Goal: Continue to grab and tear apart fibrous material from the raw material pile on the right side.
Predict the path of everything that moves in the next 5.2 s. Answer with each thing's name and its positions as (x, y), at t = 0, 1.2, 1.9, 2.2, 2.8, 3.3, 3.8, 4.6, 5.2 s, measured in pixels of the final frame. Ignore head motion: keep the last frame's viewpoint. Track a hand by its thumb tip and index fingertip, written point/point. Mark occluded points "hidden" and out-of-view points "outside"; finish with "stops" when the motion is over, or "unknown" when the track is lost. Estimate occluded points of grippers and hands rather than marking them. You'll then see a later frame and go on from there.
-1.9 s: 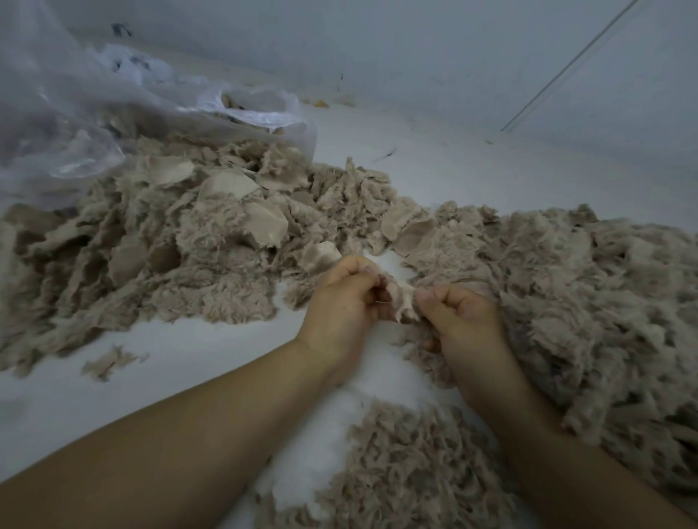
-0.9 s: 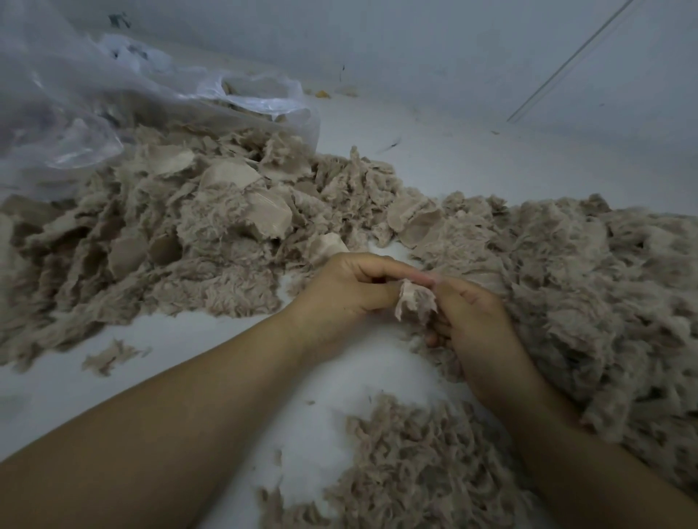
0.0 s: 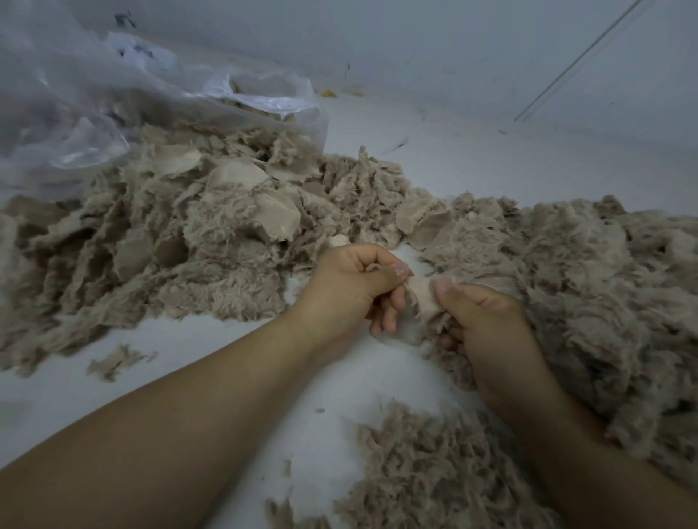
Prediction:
beige fibrous piece: (424, 297) (417, 287) (408, 270) (287, 151) stops
beige fibrous piece: hidden hidden hidden hidden hidden (440, 315) (423, 282) (422, 287) (444, 299)
left hand: (402, 270)/(401, 281) (409, 273)/(409, 297) (389, 256)/(383, 278) (395, 265)/(382, 246) (392, 261)/(397, 270) (443, 317)/(425, 316) (407, 267)/(418, 281) (397, 258)/(405, 275) (416, 375)/(428, 376)
right hand: (438, 278)/(417, 305) (427, 281)/(414, 312) (439, 289)/(432, 314) (452, 285)/(441, 313) (445, 286)/(427, 287) (474, 272)/(440, 284) (452, 275)/(429, 291) (428, 287)/(436, 315) (448, 275)/(430, 306)

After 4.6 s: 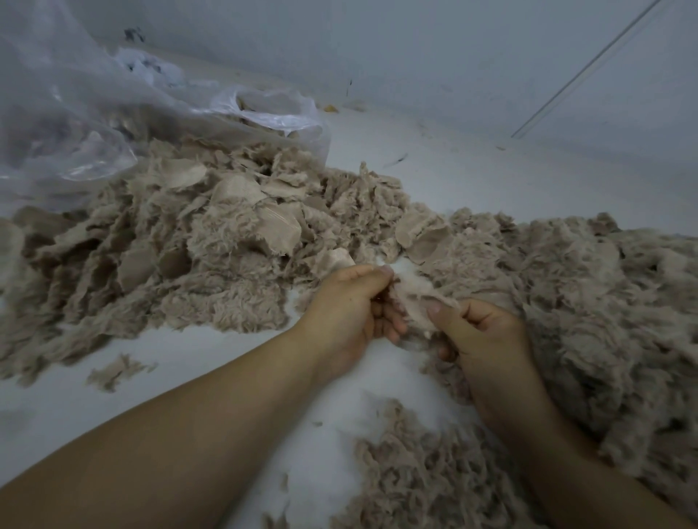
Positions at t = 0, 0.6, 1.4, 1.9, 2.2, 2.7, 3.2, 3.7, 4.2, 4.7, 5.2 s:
beige fibrous piece: (420, 301) (442, 313) (421, 292) (316, 227) stops
beige fibrous piece: hidden hidden hidden (439, 330) (434, 320) (413, 290) (417, 303) (400, 281) (414, 295) (442, 304) (425, 284)
left hand: (397, 272)/(403, 289) (414, 389)/(426, 390) (391, 266)/(400, 291) (432, 327)/(427, 328) (405, 292)/(410, 301) (381, 269)/(390, 280) (397, 317)/(421, 284) (394, 272)/(394, 287) (402, 262)/(399, 295) (397, 396)/(416, 389) (414, 283)/(395, 312)
right hand: (426, 301)/(434, 329) (446, 290)/(428, 320) (453, 289)/(434, 317) (463, 288)/(445, 315) (459, 293)/(436, 300) (457, 296)/(434, 300) (440, 301)/(427, 298) (436, 297)/(420, 305) (433, 297)/(418, 317) (453, 285)/(434, 316) (419, 298)/(406, 326)

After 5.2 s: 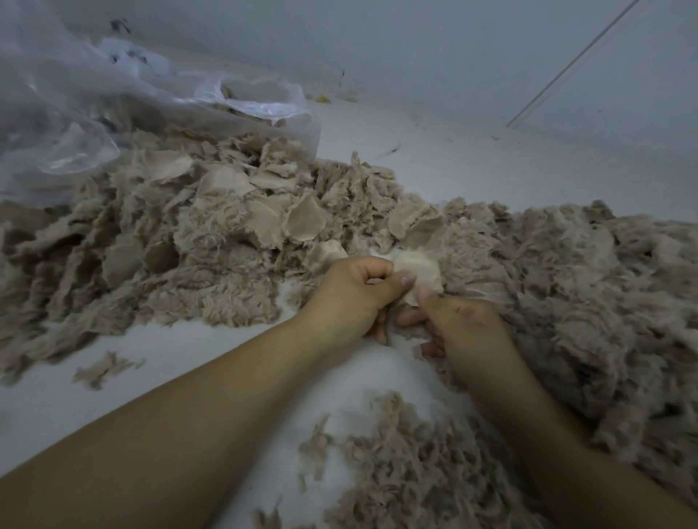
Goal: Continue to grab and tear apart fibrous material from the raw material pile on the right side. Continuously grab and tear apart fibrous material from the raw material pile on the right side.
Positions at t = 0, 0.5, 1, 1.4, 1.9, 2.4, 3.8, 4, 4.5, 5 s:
beige fibrous piece: (418, 275) (415, 278) (412, 280) (427, 294) (429, 286) (387, 254) (308, 199) (308, 199) (308, 199) hidden
beige fibrous piece: hidden hidden hidden hidden hidden (408, 316) (415, 311) (415, 305) (385, 255) (321, 208)
left hand: (406, 274)/(388, 303) (410, 273)/(409, 295) (407, 276)/(399, 293) (412, 308)/(400, 297) (429, 302)/(415, 318) (366, 233)/(374, 258) (404, 256)/(398, 295) (394, 255)/(392, 287) (358, 238)/(369, 261) (437, 323)/(421, 335)
right hand: (412, 289)/(399, 317) (401, 312)/(398, 325) (433, 290)/(423, 305) (436, 284)/(419, 309) (432, 290)/(419, 316) (443, 278)/(430, 311) (421, 293)/(419, 323) (431, 290)/(431, 328) (450, 280)/(433, 304) (476, 275)/(464, 302)

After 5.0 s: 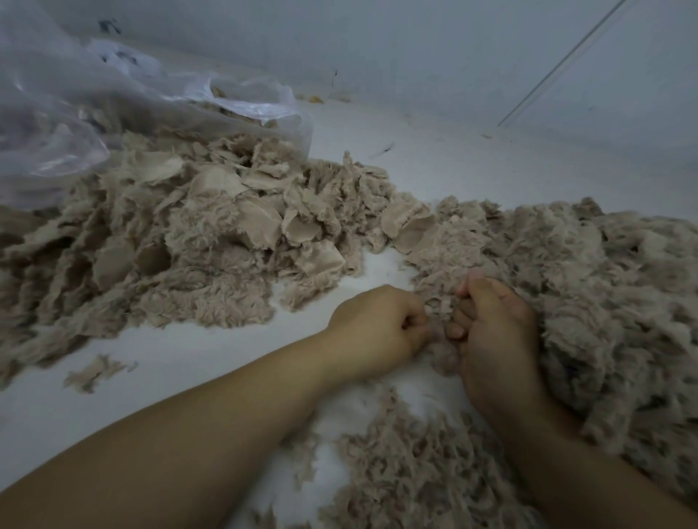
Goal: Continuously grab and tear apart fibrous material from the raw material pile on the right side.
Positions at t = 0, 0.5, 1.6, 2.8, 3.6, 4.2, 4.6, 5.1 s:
beige fibrous piece: (441, 354) (441, 346) (427, 308) (417, 313) (413, 294) (410, 292) (424, 293) (426, 298)
left hand: (430, 320)/(414, 333) (439, 340)/(418, 339) (422, 316)/(423, 314) (420, 290)/(405, 314) (415, 287)/(408, 285) (399, 271)/(404, 281) (400, 273)/(404, 285) (404, 277)/(401, 284)
right hand: (468, 273)/(456, 299) (469, 276)/(458, 296) (430, 280)/(421, 304) (420, 272)/(413, 298) (408, 291)/(415, 297) (432, 282)/(424, 296) (426, 285)/(422, 304) (427, 281)/(418, 292)

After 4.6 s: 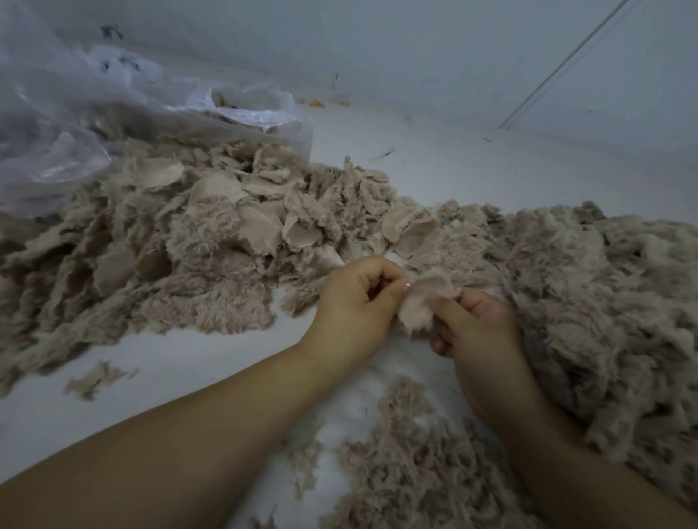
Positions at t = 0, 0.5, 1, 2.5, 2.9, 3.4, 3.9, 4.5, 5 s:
beige fibrous piece: (425, 300) (428, 304) (435, 303) (233, 174) stops
beige fibrous piece: hidden hidden hidden (448, 311) (412, 279) (420, 288) (428, 307) stops
left hand: (401, 279)/(405, 291) (406, 283)/(402, 290) (428, 324)/(403, 335) (428, 296)/(432, 312) (389, 274)/(381, 295) (386, 287)/(373, 298) (408, 303)/(412, 318) (418, 286)/(408, 297) (408, 288)/(405, 309)
right hand: (428, 291)/(424, 310) (428, 287)/(419, 298) (430, 288)/(426, 312) (460, 282)/(439, 294) (437, 290)/(430, 277) (433, 299)/(432, 314) (432, 274)/(429, 320) (427, 284)/(413, 315) (436, 274)/(415, 311)

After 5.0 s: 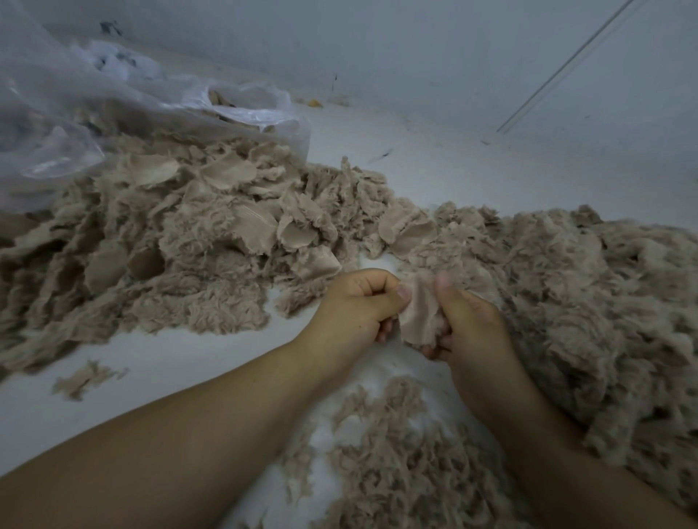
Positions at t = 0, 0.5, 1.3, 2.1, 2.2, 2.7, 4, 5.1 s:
beige fibrous piece: (421, 311) (408, 299) (310, 217) stops
beige fibrous piece: hidden hidden hidden hidden hidden (396, 267) (418, 294) (417, 314)
left hand: (403, 289)/(400, 311) (388, 277)/(390, 295) (387, 284)/(398, 268) (394, 269)/(413, 261) (388, 271)/(399, 263) (384, 267)/(385, 254) (403, 292)/(415, 289) (395, 330)/(392, 335)
right hand: (432, 276)/(410, 313) (422, 287)/(415, 320) (447, 288)/(432, 277) (442, 288)/(432, 275) (441, 290)/(433, 276) (441, 291)/(434, 276) (431, 267)/(421, 301) (423, 288)/(423, 312)

